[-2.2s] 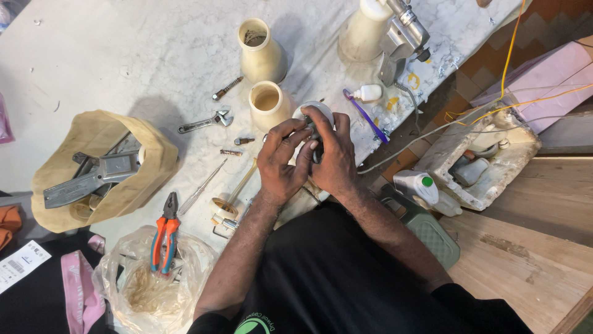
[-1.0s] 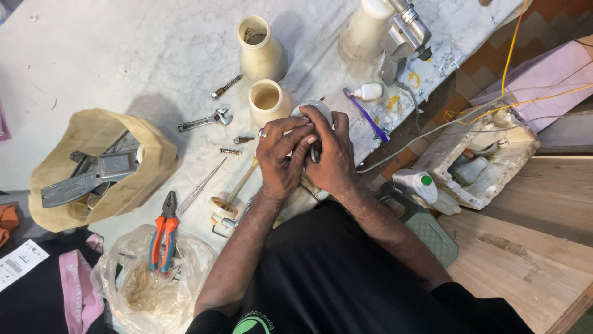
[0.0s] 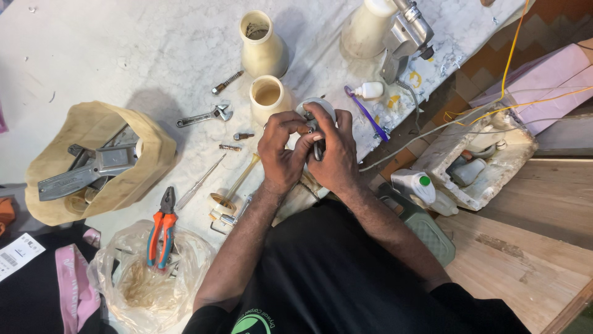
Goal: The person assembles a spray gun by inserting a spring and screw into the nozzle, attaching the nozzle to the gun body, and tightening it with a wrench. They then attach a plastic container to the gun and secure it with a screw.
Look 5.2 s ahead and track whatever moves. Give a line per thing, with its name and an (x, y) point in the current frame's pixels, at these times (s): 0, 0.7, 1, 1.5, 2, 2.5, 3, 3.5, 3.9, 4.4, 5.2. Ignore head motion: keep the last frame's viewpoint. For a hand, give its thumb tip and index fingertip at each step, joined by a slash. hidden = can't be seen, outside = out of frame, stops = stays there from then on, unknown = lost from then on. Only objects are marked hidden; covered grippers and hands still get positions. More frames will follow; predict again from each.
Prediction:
grey metal spray gun with white cap: (316, 133) (318, 131) (319, 131) (322, 131) (341, 121) (355, 117) (339, 117) (336, 117) (337, 116) (339, 115) (342, 115)
small black hex key: (215, 228) (215, 228) (215, 228) (215, 228) (215, 228) (240, 193) (273, 148) hidden hidden hidden hidden
left hand: (320, 134)/(305, 123) (318, 134)/(307, 122) (317, 136)/(312, 123) (322, 133)/(314, 125) (132, 222)/(109, 211) (222, 221)/(220, 225) (271, 162)/(265, 152) (327, 86)/(323, 71) (333, 84)/(329, 74) (331, 92)/(342, 81) (334, 89)/(328, 61)
right hand: (309, 144)/(309, 104) (306, 145)/(311, 104) (305, 140)/(311, 102) (307, 143)/(313, 104) (332, 126)/(338, 81) (348, 118)/(354, 74) (332, 115)/(332, 69) (325, 120)/(329, 68) (326, 119)/(332, 68) (327, 116)/(332, 67) (325, 106)/(335, 65)

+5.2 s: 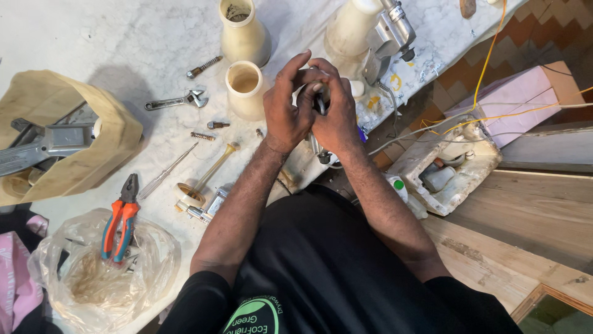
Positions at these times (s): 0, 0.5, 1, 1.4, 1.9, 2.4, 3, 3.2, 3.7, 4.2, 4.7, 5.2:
grey metal spray gun with white cap: (320, 111) (321, 113) (320, 112) (319, 111) (303, 115) (269, 138) (259, 153) stops
small black hex key: hidden hidden hidden hidden hidden (247, 147) (231, 165) (223, 172) (231, 169) (226, 177) (230, 172) (228, 177)
left hand: (313, 83)/(307, 53) (326, 86)/(320, 61) (318, 85)/(296, 46) (324, 88)/(298, 85) (295, 105)/(289, 97) (249, 160)/(235, 138) (230, 182)/(215, 169) (225, 177)/(212, 174) (228, 175)/(237, 187) (232, 188)/(221, 193) (228, 190)/(219, 187) (223, 182)/(229, 193)
right hand: (302, 101)/(315, 60) (305, 101)/(314, 65) (303, 104)/(314, 64) (309, 109)/(316, 66) (282, 114)/(301, 74) (259, 153)/(253, 109) (251, 167)/(231, 135) (250, 170)/(229, 137) (249, 174)/(231, 142) (250, 174)/(228, 145) stops

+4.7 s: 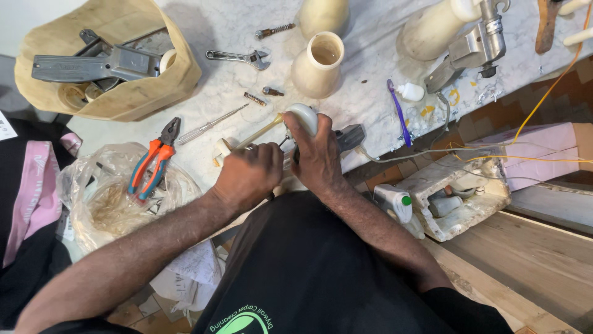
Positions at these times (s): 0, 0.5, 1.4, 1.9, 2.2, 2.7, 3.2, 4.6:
grey metal spray gun with white cap: (307, 133) (310, 135) (325, 125) (353, 117) (467, 139) (466, 157) (476, 157) (347, 114)
small black hex key: (283, 142) (281, 146) (311, 132) (450, 111) (558, 95) hidden hidden (329, 122)
left hand: (274, 159)/(265, 154) (275, 149)/(274, 162) (309, 139)/(303, 147) (350, 148)/(336, 128) (377, 173)/(364, 113) (452, 226)/(456, 172) (454, 232)/(461, 175) (333, 134)/(320, 135)
right hand: (297, 149)/(287, 115) (299, 150)/(288, 114) (308, 139)/(315, 103) (342, 134)/(353, 92) (502, 129)/(529, 69) (497, 136)/(466, 96) (507, 129)/(496, 129) (331, 130)/(335, 92)

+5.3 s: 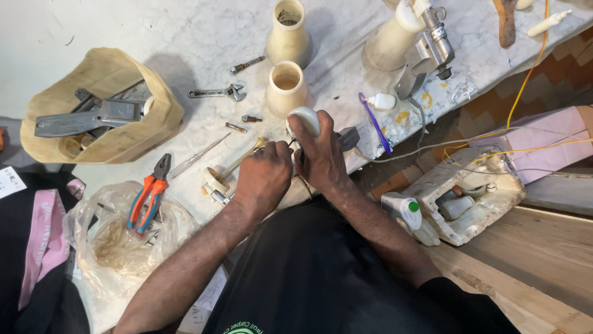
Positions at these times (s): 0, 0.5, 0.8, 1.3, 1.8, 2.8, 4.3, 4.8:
grey metal spray gun with white cap: (309, 135) (301, 129) (304, 127) (300, 132) (301, 132) (307, 129) (368, 154) (363, 153)
small black hex key: (290, 142) (284, 136) (280, 132) (276, 138) (279, 138) (283, 135) (196, 195) (196, 195)
thin beige suction tube with filter end: hidden hidden hidden hidden hidden hidden (307, 186) (313, 134)
left hand: (287, 158)/(279, 157) (274, 148)/(270, 132) (277, 138)/(276, 147) (281, 145)/(284, 156) (282, 150)/(282, 150) (281, 148)/(273, 149) (299, 143)/(291, 138) (300, 146)/(290, 142)
right hand: (298, 149)/(292, 118) (295, 143)/(279, 110) (298, 145)/(283, 108) (286, 146)/(277, 112) (291, 146)/(280, 113) (295, 146)/(285, 108) (380, 125)/(343, 104) (368, 114)/(334, 112)

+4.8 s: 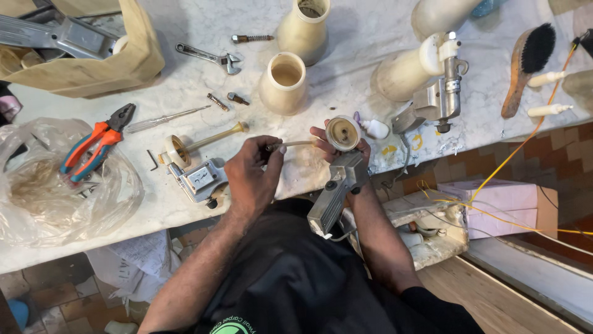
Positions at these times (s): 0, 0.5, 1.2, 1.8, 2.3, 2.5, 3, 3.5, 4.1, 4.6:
grey metal spray gun with white cap: (342, 173) (339, 172) (334, 171) (329, 172) (328, 174) (330, 174) stops
thin beige suction tube with filter end: (298, 143) (306, 138) (305, 145) (302, 150) (289, 163) (287, 166) (286, 172) (282, 175) (288, 178) (287, 172)
left hand: (280, 149)/(271, 142) (283, 141)/(274, 130) (294, 161)/(296, 145) (295, 155)/(297, 167) (298, 164)/(286, 170) (296, 171)/(284, 175) (293, 165)/(291, 171) (301, 161)/(296, 168) (306, 158)/(302, 163) (303, 151)/(308, 164)
right hand: (360, 137)/(328, 122) (355, 137)/(323, 121) (348, 134)/(318, 121) (338, 134)/(306, 129) (327, 136)/(304, 137) (329, 138)/(307, 138) (325, 140)/(306, 142) (325, 140)/(308, 145) stops

